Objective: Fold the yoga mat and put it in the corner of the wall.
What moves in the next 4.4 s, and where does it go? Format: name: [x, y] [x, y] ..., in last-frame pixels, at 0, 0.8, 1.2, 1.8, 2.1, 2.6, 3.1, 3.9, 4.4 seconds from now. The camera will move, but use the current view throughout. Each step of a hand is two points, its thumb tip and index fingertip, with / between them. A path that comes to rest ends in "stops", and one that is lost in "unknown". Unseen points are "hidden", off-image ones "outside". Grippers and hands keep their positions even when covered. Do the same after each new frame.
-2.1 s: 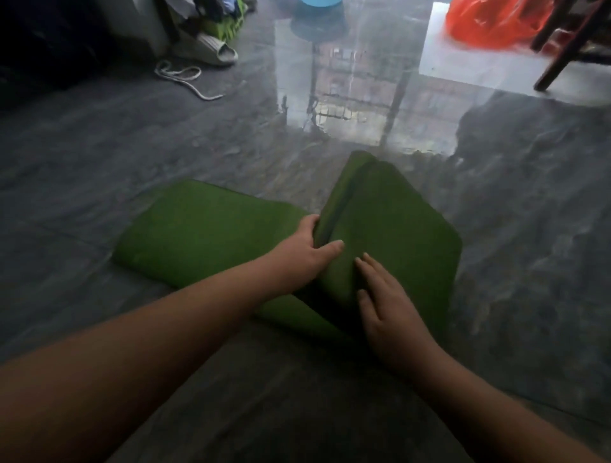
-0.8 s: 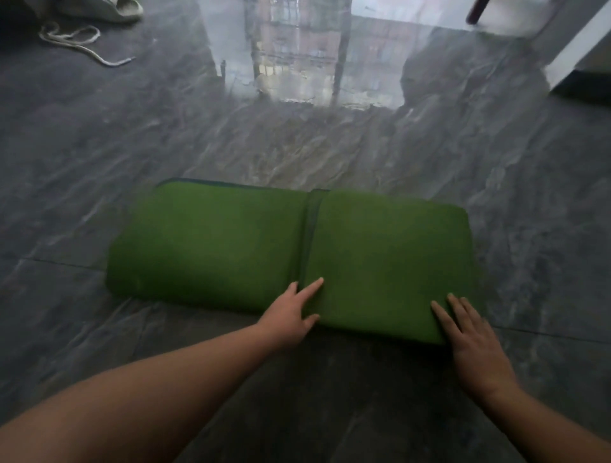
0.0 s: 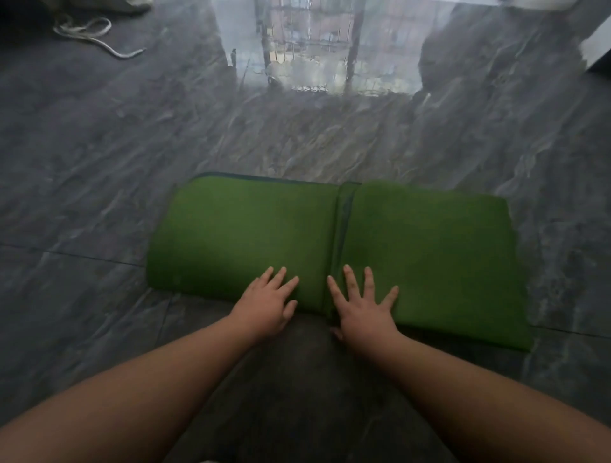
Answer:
green yoga mat: [339, 255] [346, 245] [366, 169] [340, 192] [318, 191] [335, 193] [347, 198] [369, 212] [376, 188]
left hand: [295, 299]/[296, 271] [303, 286]/[317, 244] [385, 223]/[375, 169] [343, 184]/[404, 86] [394, 203]/[395, 132] [323, 188]/[328, 93] [270, 143]/[254, 92] [305, 161]/[275, 88] [285, 143]/[264, 91]
right hand: [329, 322]/[330, 273] [358, 294]/[355, 253] [423, 201]/[435, 155] [421, 208]/[426, 168] [448, 214]/[447, 140] [425, 191]/[459, 145] [469, 181]/[488, 127] [511, 182]/[508, 110] [506, 177]/[525, 113]

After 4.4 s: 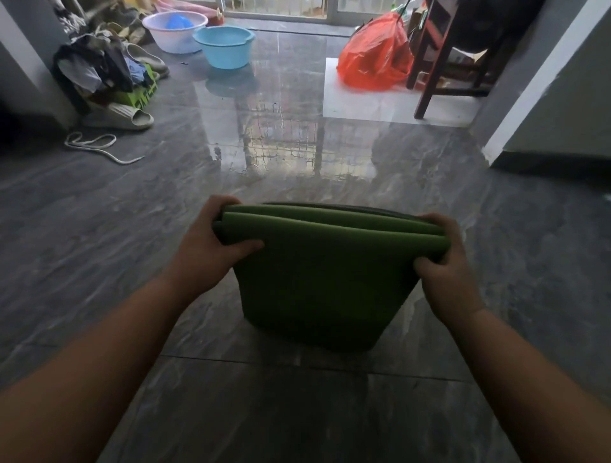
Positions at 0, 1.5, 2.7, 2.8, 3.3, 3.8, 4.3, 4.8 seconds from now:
green yoga mat: [327, 272] [329, 374] [332, 382] [330, 380] [329, 379] [330, 381] [330, 378] [396, 271]
left hand: [258, 242]/[243, 211] [328, 380]/[330, 338] [299, 310]/[292, 293] [306, 324]/[291, 297] [308, 431]/[312, 394] [294, 394]/[247, 367] [295, 391]/[254, 364] [297, 299]/[195, 222]
right hand: [416, 259]/[417, 219] [342, 390]/[347, 347] [354, 328]/[363, 296] [351, 340]/[364, 304] [365, 440]/[367, 390] [369, 415]/[405, 372] [371, 407]/[402, 356] [529, 373]/[586, 263]

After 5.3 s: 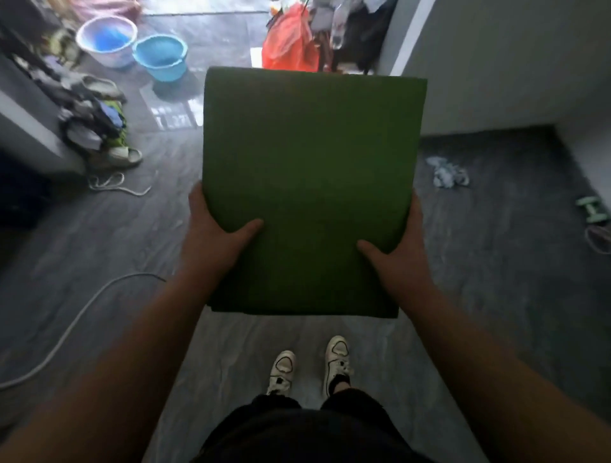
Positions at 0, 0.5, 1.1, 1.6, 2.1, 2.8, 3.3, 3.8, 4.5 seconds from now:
green yoga mat: [308, 194] [602, 244] outside outside outside outside outside outside outside
left hand: [258, 219]/[206, 175] [504, 235]/[479, 146] outside outside outside outside outside outside [604, 284]/[605, 270]
right hand: [358, 242]/[412, 189] outside outside outside outside outside outside outside outside

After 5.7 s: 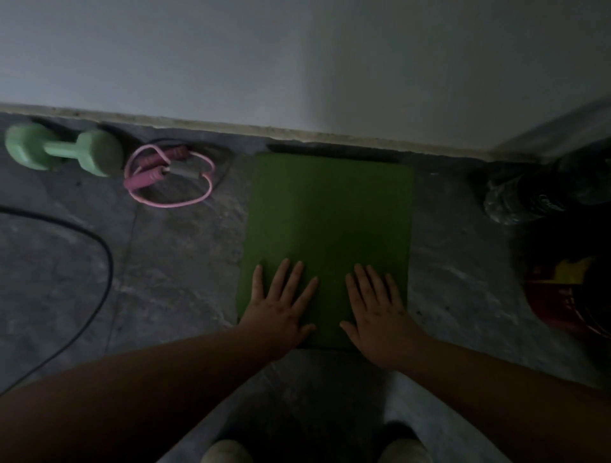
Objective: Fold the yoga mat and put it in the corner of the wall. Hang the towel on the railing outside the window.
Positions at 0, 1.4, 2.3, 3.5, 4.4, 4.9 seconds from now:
left hand: [316, 322]/[315, 275] [216, 352]/[221, 288] unknown
right hand: [343, 324]/[354, 280] [462, 326]/[451, 243] unknown

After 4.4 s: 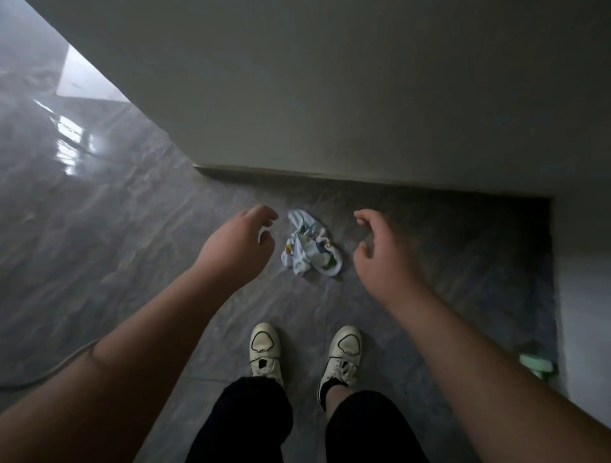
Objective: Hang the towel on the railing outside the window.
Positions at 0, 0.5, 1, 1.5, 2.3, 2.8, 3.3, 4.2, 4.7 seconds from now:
light blue patterned towel: [310, 245] [307, 245] [304, 245] [322, 233] hidden hidden hidden hidden hidden
left hand: [267, 231]/[277, 213] [293, 243]/[304, 228] [308, 238]/[307, 239] [296, 249]/[292, 247] unknown
right hand: [364, 246]/[357, 214] [326, 255]/[321, 241] [306, 253]/[311, 235] [322, 227]/[324, 222] unknown

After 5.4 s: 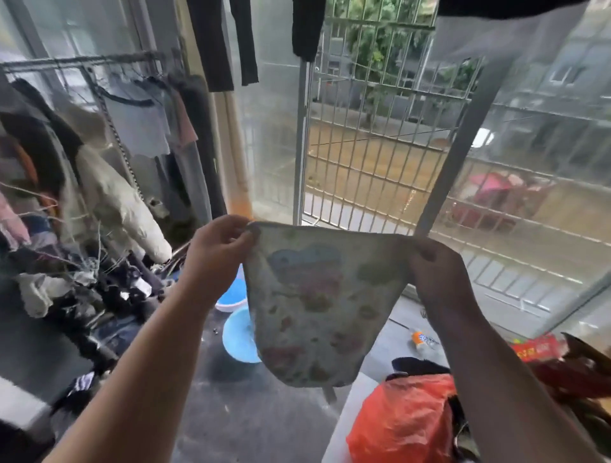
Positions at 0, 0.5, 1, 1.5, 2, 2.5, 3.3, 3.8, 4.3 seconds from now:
light blue patterned towel: [320, 301] [348, 191] [378, 154] [367, 133] [365, 111] [381, 94] [395, 62] [398, 76] [393, 95]
left hand: [257, 230]/[262, 229] [318, 147]/[317, 152] [354, 121]/[355, 119] [345, 111]/[346, 112] [349, 92]/[349, 95] [369, 73]/[371, 74] [390, 38]/[390, 37] [392, 72]/[397, 57] [384, 84]/[395, 79]
right hand: [400, 249]/[389, 243] [408, 181]/[403, 172] [417, 137]/[413, 138] [400, 119]/[397, 122] [395, 100]/[391, 109] [409, 80]/[404, 86] [422, 41]/[422, 45] [411, 69]/[414, 59] [410, 89]/[412, 75]

